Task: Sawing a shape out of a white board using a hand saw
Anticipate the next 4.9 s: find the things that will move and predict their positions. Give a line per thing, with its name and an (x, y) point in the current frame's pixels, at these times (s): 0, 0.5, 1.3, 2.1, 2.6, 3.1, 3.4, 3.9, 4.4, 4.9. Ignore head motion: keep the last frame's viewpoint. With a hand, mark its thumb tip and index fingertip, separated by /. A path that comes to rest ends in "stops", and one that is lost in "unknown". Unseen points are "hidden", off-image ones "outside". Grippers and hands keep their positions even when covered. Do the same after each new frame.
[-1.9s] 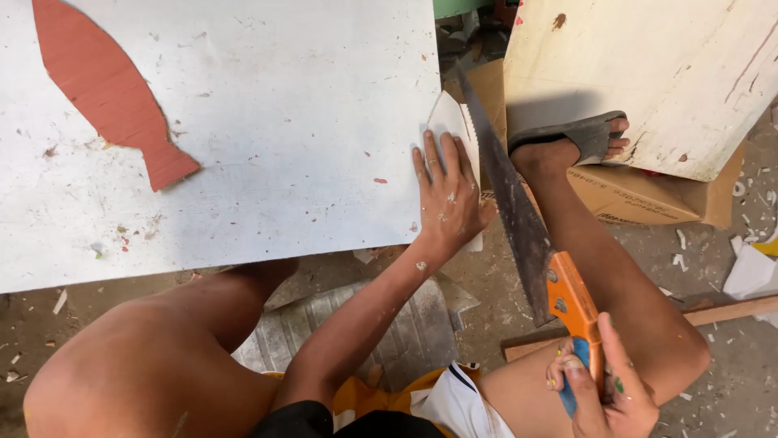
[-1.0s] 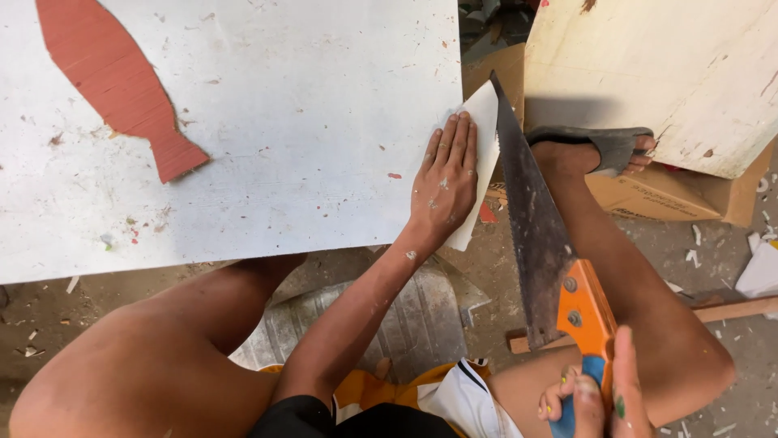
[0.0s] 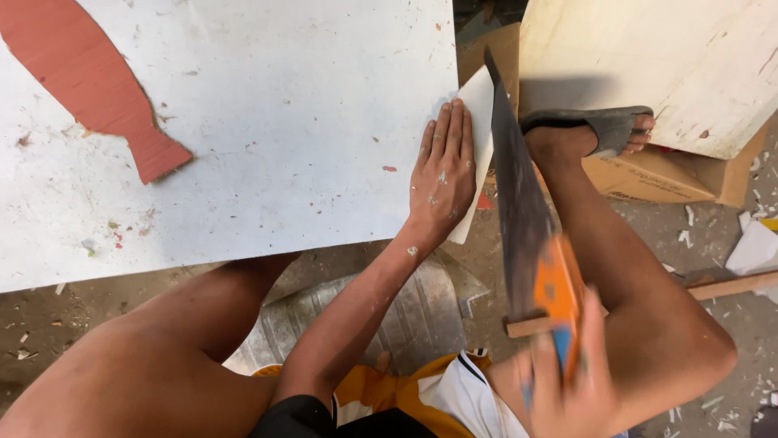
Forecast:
hand saw with orange and blue handle: (532, 237) (520, 84) (529, 229) (525, 257) (506, 142) (487, 90) (511, 165) (518, 86) (527, 126) (513, 224)
left hand: (460, 155)/(465, 113) (458, 157)/(458, 115) (458, 145)/(457, 106) (456, 145)/(457, 105) (456, 150)/(456, 107) (462, 153)/(457, 110) (458, 149)/(456, 107) (459, 151)/(458, 106) (461, 150)/(459, 107) (474, 128)/(499, 112)
right hand: (543, 340)/(594, 290) (535, 160)/(569, 101) (542, 319)/(556, 294) (544, 363)/(574, 299) (506, 239)/(539, 172) (483, 164)/(501, 94) (524, 273)/(552, 210) (536, 144)/(563, 87) (537, 209)/(582, 145) (516, 310)/(554, 259)

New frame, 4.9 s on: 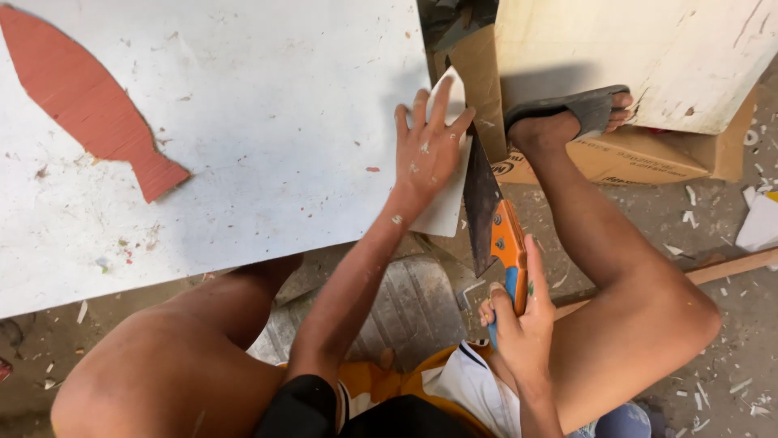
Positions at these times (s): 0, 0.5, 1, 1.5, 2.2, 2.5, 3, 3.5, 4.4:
hand saw with orange and blue handle: (487, 204) (482, 166) (470, 151) (496, 240) (477, 155) (502, 247) (472, 91) (473, 96) (504, 240)
pointed white board piece: (442, 156) (429, 153) (427, 152) (426, 145) (430, 149) (430, 149) (432, 148) (432, 150) (429, 140)
left hand: (445, 121)/(466, 104) (409, 99)/(419, 74) (415, 110)/(420, 75) (409, 113)/(407, 76) (414, 110)/(411, 77) (415, 110)/(411, 77) (422, 115)/(434, 77) (422, 109)/(436, 75) (419, 104)/(419, 68)
right hand: (499, 286)/(529, 234) (500, 264)/(536, 209) (491, 246)/(520, 191) (518, 343)/(549, 295) (492, 241)/(515, 184) (541, 340)/(560, 303) (488, 167)/(512, 103) (483, 180)/(512, 123) (540, 330)/(548, 305)

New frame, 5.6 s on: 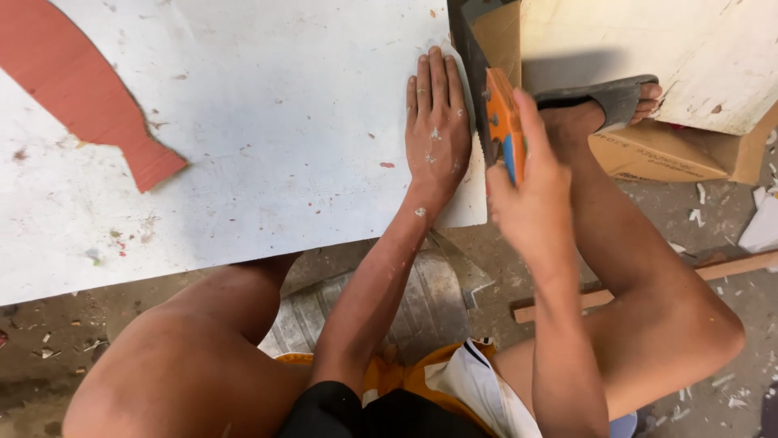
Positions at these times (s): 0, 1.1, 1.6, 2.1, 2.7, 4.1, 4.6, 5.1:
hand saw with orange and blue handle: (489, 91) (560, 143) (513, 133) (531, 271) (503, 92) (521, 265) (515, 114) (510, 100)
left hand: (449, 98)/(449, 56) (441, 110)/(455, 61) (465, 96)/(458, 60) (455, 93)/(462, 53) (452, 90)/(444, 53) (455, 85)/(447, 47) (455, 90)/(448, 52) (465, 83)/(444, 64)
right hand: (506, 171)/(520, 97) (524, 233)/(586, 205) (510, 235)/(557, 189) (581, 397)/(597, 358) (510, 173)/(554, 117) (540, 368)/(579, 312) (515, 206)/(560, 146) (516, 194)/(565, 135)

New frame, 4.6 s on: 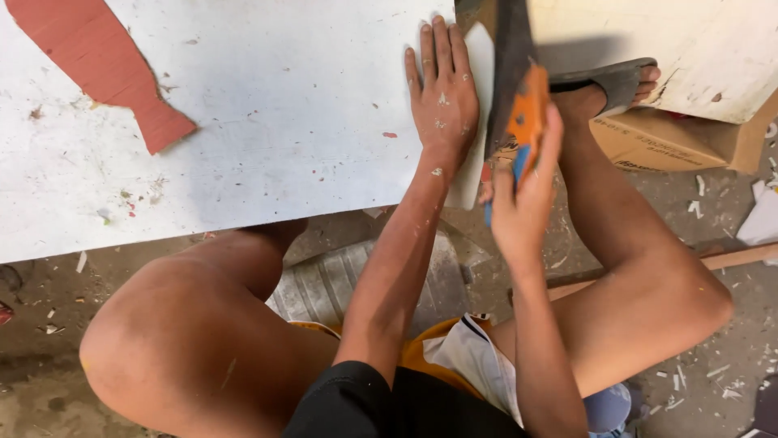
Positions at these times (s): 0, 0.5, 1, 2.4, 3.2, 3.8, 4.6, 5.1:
hand saw with orange and blue handle: (514, 79) (509, 65) (581, 106) (528, 199) (493, 44) (489, 57) (486, 38) (529, 226)
pointed white board piece: (464, 118) (453, 110) (505, 110) (456, 102) (455, 94) (452, 97) (453, 90) (459, 90)
left hand: (456, 63)/(450, 25) (466, 54)/(446, 36) (523, 47)/(486, 65) (446, 51)/(439, 15) (456, 78)/(450, 36) (450, 80)/(448, 35) (453, 75)/(453, 33) (452, 72)/(449, 32)
right hand: (513, 171)/(557, 110) (514, 158)/(562, 98) (560, 240)/(649, 191) (555, 306)/(586, 267) (493, 130)/(518, 68) (501, 144)/(521, 87) (509, 122)/(532, 64) (545, 327)/(585, 286)

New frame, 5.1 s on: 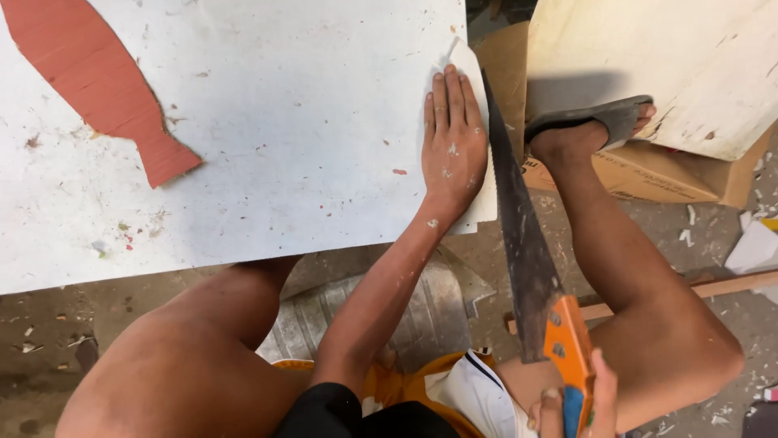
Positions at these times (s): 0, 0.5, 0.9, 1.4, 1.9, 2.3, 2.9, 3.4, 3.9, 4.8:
hand saw with orange and blue handle: (535, 274) (510, 143) (529, 171) (537, 223) (533, 127) (540, 130) (522, 159) (617, 192) (631, 191) (568, 177)
pointed white board piece: (467, 134) (465, 140) (466, 139) (466, 140) (469, 144) (477, 146) (468, 161) (476, 160) (473, 157) (479, 155)
left hand: (460, 116)/(459, 79) (464, 120)/(461, 79) (462, 119)/(464, 81) (457, 119)/(459, 79) (461, 121)/(461, 82) (472, 110)/(464, 83) (457, 95)/(436, 128) (441, 99)/(441, 110) (422, 100)/(435, 106) (436, 100)/(442, 112)
right hand: (552, 382)/(592, 341) (516, 224)/(542, 170) (545, 256)/(577, 209) (554, 314)/(590, 263) (531, 213)/(571, 155) (537, 220)/(580, 174) (509, 240)/(552, 216) (581, 264)/(646, 255) (589, 269)/(653, 260) (548, 262)/(598, 239)

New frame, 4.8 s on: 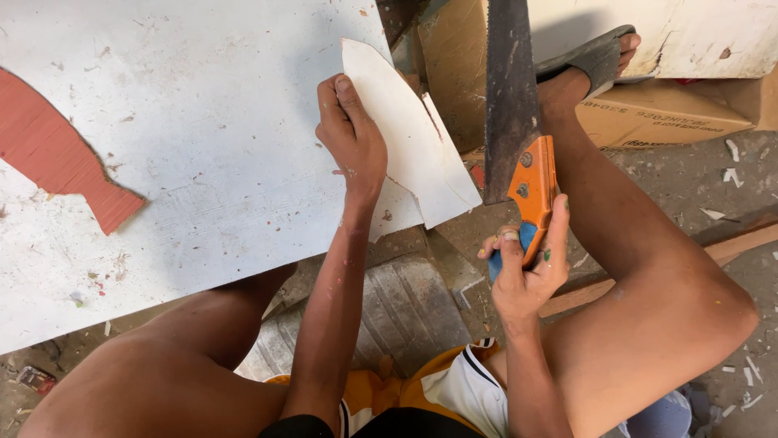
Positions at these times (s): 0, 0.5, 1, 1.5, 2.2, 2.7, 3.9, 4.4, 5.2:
hand saw with orange and blue handle: (514, 136) (509, 136) (482, 147) (470, 146) (449, 153) (456, 155) (450, 119) (505, 143) (454, 148)
pointed white board piece: (407, 134) (408, 133) (417, 144) (410, 148) (408, 144) (407, 145) (408, 141) (415, 148) (411, 150)
left hand: (339, 85)/(357, 97) (346, 83)/(360, 92) (408, 82)/(377, 82) (396, 85)/(360, 90) (377, 106)/(385, 53) (389, 97)/(385, 56) (388, 92)/(372, 56) (422, 107)/(425, 117) (433, 105)/(425, 133)
right hand: (513, 234)/(560, 199) (508, 234)/(550, 200) (497, 254)/(528, 216) (488, 248)/(516, 207) (476, 249)/(500, 198) (488, 249)/(512, 200) (477, 204)/(508, 155) (512, 224)/(557, 179) (442, 200)/(476, 161)

